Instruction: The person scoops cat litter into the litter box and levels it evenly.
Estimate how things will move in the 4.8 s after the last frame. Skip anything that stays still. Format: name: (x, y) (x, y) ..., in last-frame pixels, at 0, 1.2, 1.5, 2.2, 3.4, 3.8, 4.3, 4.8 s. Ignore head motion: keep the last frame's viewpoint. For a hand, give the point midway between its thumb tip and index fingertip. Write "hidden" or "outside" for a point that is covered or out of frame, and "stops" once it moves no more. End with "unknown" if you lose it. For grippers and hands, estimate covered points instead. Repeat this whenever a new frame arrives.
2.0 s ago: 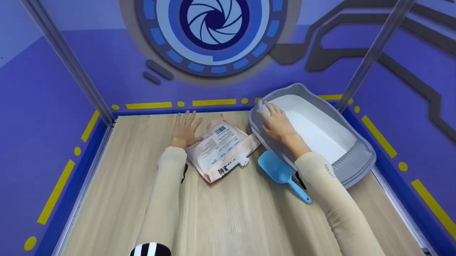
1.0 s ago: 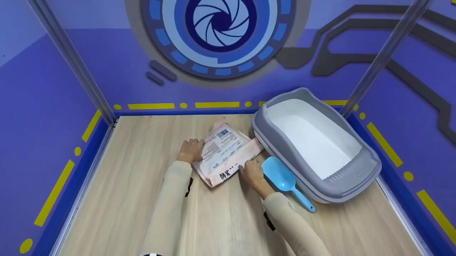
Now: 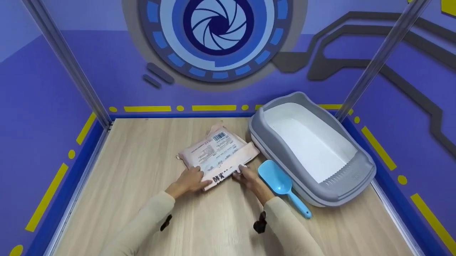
white bag clip: hidden (232, 176) (237, 179) (235, 187) stops
left hand: (208, 183) (206, 183) (206, 184) (214, 183) (218, 190) (220, 185) (219, 182) (215, 182)
right hand: (239, 169) (240, 175) (243, 181) (255, 186) (257, 170) (262, 173) (258, 176) (257, 175)

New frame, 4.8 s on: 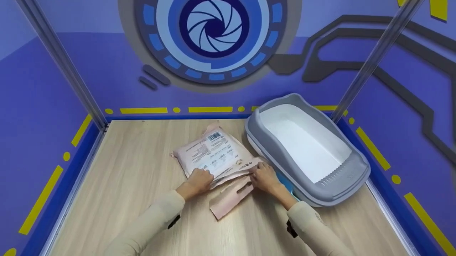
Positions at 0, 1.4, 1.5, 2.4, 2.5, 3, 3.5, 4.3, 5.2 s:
pink cat litter bag: (215, 161) (221, 155) stops
blue plastic scoop: (285, 184) (285, 184) (285, 184) (285, 184) (285, 184) (285, 184) (279, 206) (283, 197) (273, 181)
left hand: (211, 183) (213, 162) (211, 158) (209, 157) (208, 158) (209, 166) (209, 169) (210, 165) (210, 162)
right hand: (253, 176) (244, 175) (243, 175) (251, 173) (252, 175) (250, 193) (297, 204) (297, 212) (292, 198)

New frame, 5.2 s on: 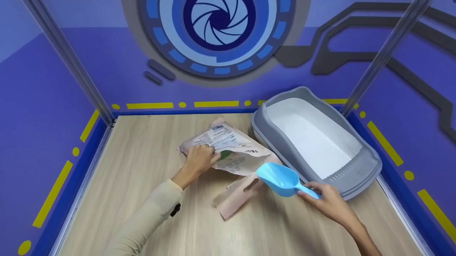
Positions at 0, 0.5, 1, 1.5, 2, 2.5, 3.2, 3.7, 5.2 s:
blue plastic scoop: (283, 181) (251, 164) (237, 157) (230, 156) (226, 151) (224, 152) (229, 149) (234, 153) (239, 155)
left hand: (216, 157) (218, 151) (217, 150) (218, 151) (215, 151) (214, 150) stops
right hand: (300, 194) (267, 173) (247, 165) (236, 160) (233, 151) (230, 149) (238, 158) (245, 165) (252, 168)

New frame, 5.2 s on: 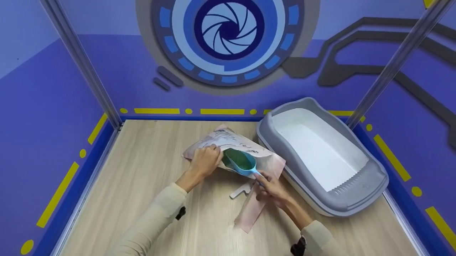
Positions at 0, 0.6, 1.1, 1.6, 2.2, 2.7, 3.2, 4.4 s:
blue plastic scoop: (243, 164) (244, 166) (256, 175) (297, 165) (322, 131) (315, 129) (311, 141) (313, 149)
right hand: (256, 177) (257, 182) (272, 190) (322, 181) (337, 142) (327, 136) (321, 145) (324, 152)

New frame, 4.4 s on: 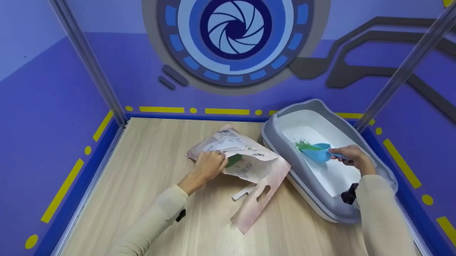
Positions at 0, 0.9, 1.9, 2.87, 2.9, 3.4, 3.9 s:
blue plastic scoop: (319, 153) (326, 156) (338, 152) (343, 140) (341, 140) (309, 158) (291, 173)
right hand: (330, 156) (336, 159) (347, 154) (364, 146) (363, 147) (332, 163) (312, 179)

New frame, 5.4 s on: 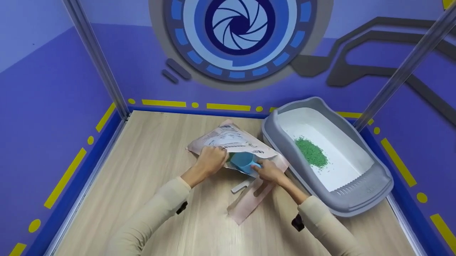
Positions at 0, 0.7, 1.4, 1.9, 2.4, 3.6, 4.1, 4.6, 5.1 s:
blue plastic scoop: (246, 163) (240, 162) (237, 161) (235, 161) hidden (245, 159) (258, 170) (287, 163) (324, 135)
right hand: (255, 171) (245, 164) unknown

